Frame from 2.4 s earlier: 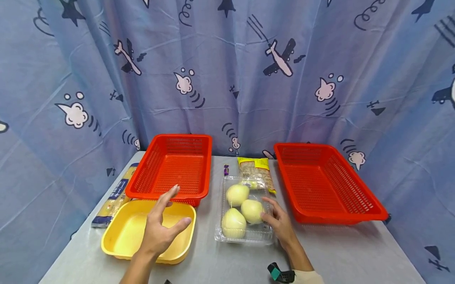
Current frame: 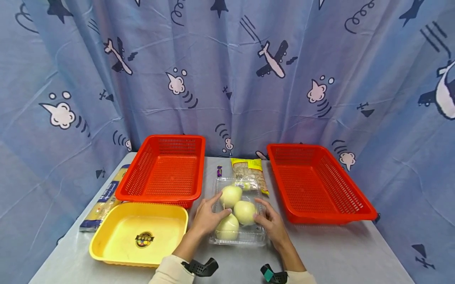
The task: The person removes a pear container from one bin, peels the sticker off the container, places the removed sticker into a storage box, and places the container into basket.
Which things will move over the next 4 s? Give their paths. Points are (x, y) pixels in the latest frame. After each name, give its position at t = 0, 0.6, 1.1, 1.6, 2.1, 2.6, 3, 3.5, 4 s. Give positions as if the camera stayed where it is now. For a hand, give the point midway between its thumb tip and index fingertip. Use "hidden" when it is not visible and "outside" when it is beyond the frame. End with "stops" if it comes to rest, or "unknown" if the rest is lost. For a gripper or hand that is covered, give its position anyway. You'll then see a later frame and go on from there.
clear plastic container of three pears: (237, 212) (237, 212) (237, 209) (238, 204) (227, 189) (210, 172) (195, 164) (180, 160) (171, 163)
left hand: (233, 199) (233, 202) (233, 200) (234, 193) (223, 179) (206, 163) (191, 155) (179, 153) (166, 157)
right hand: (263, 206) (262, 207) (262, 204) (262, 198) (252, 182) (235, 165) (219, 157) (204, 153) (192, 159)

